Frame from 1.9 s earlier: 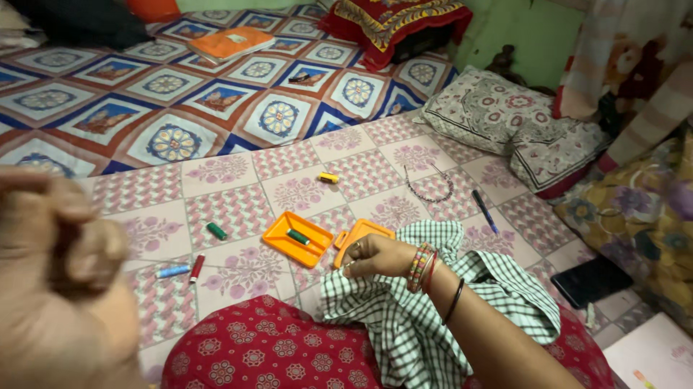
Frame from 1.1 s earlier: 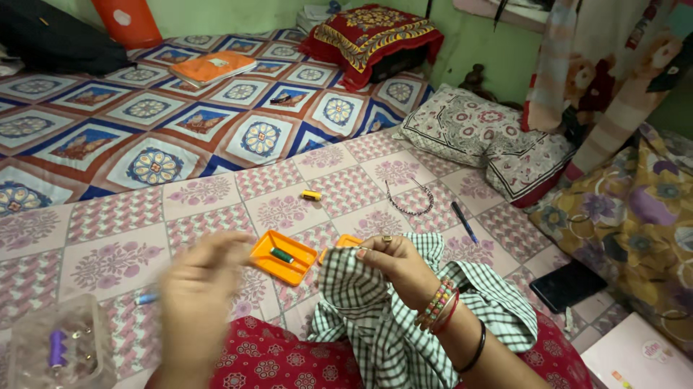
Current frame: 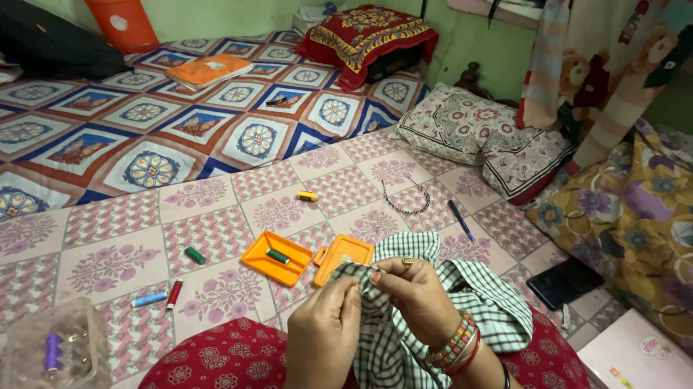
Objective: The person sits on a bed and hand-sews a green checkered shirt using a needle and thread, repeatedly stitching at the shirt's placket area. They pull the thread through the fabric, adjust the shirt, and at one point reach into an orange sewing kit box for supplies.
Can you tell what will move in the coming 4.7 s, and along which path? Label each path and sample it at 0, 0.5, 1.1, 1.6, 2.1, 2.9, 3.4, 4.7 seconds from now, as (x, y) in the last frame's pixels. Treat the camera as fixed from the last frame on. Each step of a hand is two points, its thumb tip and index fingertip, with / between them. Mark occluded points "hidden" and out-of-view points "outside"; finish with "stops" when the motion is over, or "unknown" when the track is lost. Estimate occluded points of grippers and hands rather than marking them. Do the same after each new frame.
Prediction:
green and white checkered shirt: (406, 321) (408, 321) (441, 299) (441, 299) (424, 289) (422, 285) stops
left hand: (354, 288)/(352, 279) (355, 287)/(353, 280) (352, 299)/(347, 278) (353, 296)/(352, 278) (346, 296)/(346, 278) (346, 294)/(350, 284) (345, 294)/(350, 284) (340, 301)/(341, 287)
right hand: (376, 276)/(369, 274) (376, 280)/(368, 277) (372, 291)/(369, 280) (372, 292)/(369, 282) (370, 296)/(368, 281) (365, 296)/(364, 288) (357, 295)/(355, 280) (358, 298)/(356, 291)

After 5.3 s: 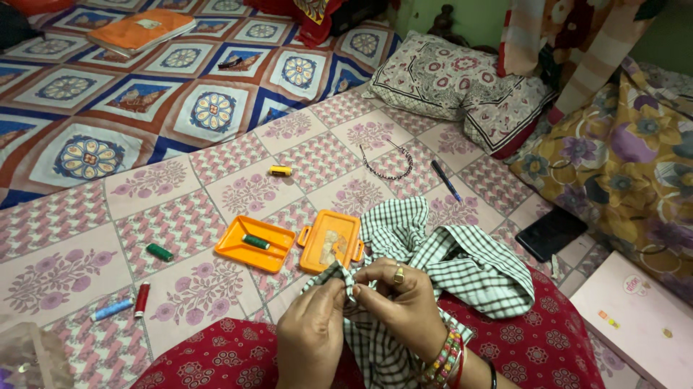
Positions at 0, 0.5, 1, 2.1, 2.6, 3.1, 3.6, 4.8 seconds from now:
left hand: (342, 291)/(336, 279) (342, 294)/(337, 281) (345, 296)/(338, 284) (348, 300)/(346, 289) (347, 308)/(348, 294) (339, 301)/(339, 289) (345, 304)/(346, 292) (346, 303)/(349, 293)
right hand: (359, 291)/(357, 281) (361, 290)/(360, 283) (361, 292)/(360, 289) (368, 303)/(359, 288) (369, 303)/(362, 297) (370, 307)/(359, 300) (372, 301)/(364, 290) (375, 305)/(371, 298)

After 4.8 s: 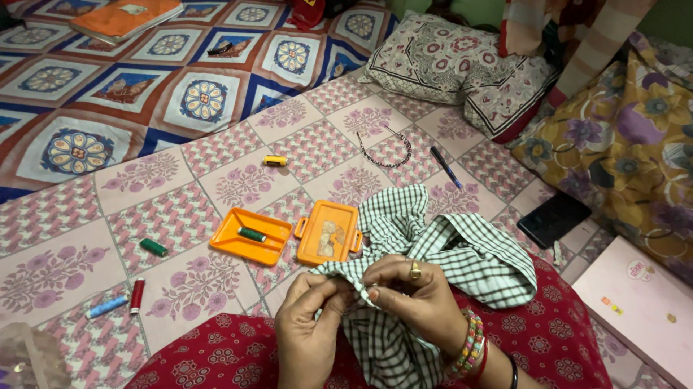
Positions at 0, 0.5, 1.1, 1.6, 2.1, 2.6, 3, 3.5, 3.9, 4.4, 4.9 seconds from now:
green and white checkered shirt: (428, 257) (429, 258) (428, 258) (428, 258) (431, 257) (431, 258) (430, 260) (433, 262) (432, 260) (429, 260) (438, 272)
left hand: (343, 295)/(346, 284) (346, 294)/(347, 283) (344, 295)/(347, 286) (344, 298)/(346, 284) (345, 297)/(347, 286) (344, 306)/(349, 288) (349, 310)/(351, 292) (351, 300)/(353, 289) (347, 299)/(349, 293) (345, 297)/(345, 284) (355, 299)/(364, 294)
right hand: (372, 296)/(369, 290) (368, 299)/(365, 282) (369, 296)/(362, 281) (370, 297)/(361, 286) (372, 294)/(363, 283) (369, 302)/(363, 291) (366, 304)/(363, 291) (369, 298)/(362, 289) (366, 303)/(361, 292) (369, 300)/(364, 291) (373, 317)/(358, 263)

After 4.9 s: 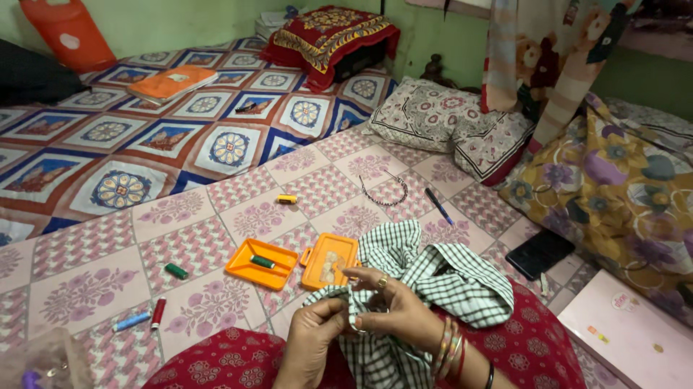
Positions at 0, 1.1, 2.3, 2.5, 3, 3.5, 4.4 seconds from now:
green and white checkered shirt: (416, 286) (404, 319) (403, 321) (403, 320) (400, 312) (402, 304) (401, 301)
sewing needle with thread: hidden hidden (360, 284) (342, 282) (294, 277) (239, 271) (354, 250)
left hand: (347, 313)/(355, 309) (333, 303)/(332, 284) (350, 295)/(352, 284) (353, 294)/(352, 284) (269, 254)/(283, 248) (229, 280)/(231, 268) (344, 251)/(351, 238)
right hand: (359, 322)/(348, 278) (357, 308)/(366, 305) (365, 285)/(369, 292) (364, 289)/(370, 295) (367, 274)/(375, 278) (380, 251)/(389, 264) (379, 248)/(385, 260)

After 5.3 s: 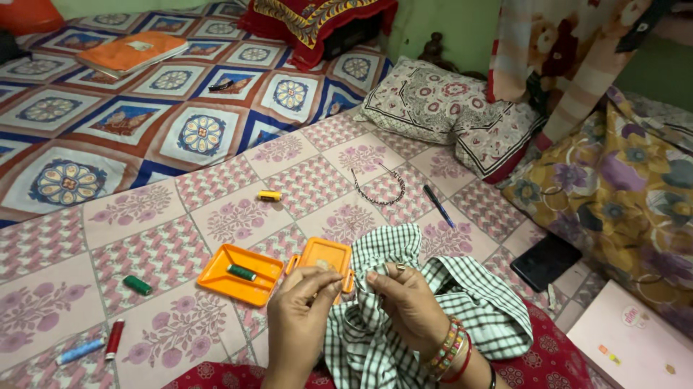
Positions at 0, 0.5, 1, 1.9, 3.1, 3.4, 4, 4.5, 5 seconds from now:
sewing needle with thread: (346, 280) (352, 288) (354, 292) (353, 292) (355, 296) stops
left hand: (335, 285)/(335, 276) (345, 299)/(346, 287) (347, 301)/(347, 289) (344, 301)/(344, 289) (349, 304)/(348, 294) (348, 305)/(348, 296) stops
right hand: (370, 275)/(380, 284) (373, 280)/(378, 284) (373, 282)/(373, 286) (372, 284)/(371, 285) (371, 281)/(375, 286) (372, 280)/(374, 286) (368, 285)/(369, 292) (372, 284)/(372, 287) (373, 284)/(373, 288)

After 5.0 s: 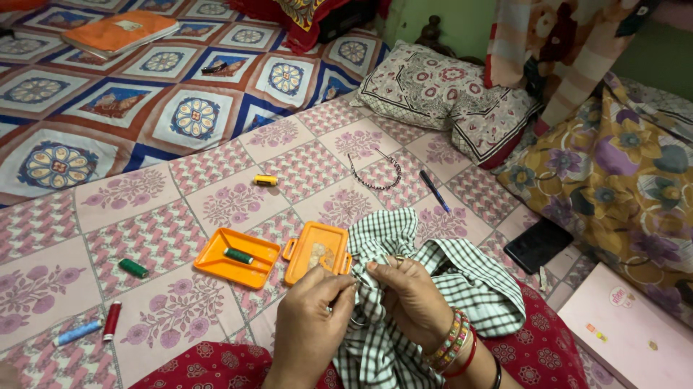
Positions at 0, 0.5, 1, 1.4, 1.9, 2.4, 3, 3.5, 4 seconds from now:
right hand: (375, 266)/(376, 270) (378, 268)/(380, 277) (372, 272)/(383, 279) (377, 272)/(377, 274) (374, 273)/(389, 282) (373, 277)/(376, 282) (377, 280)/(379, 284) (377, 279)/(375, 281) (380, 276)/(379, 278)

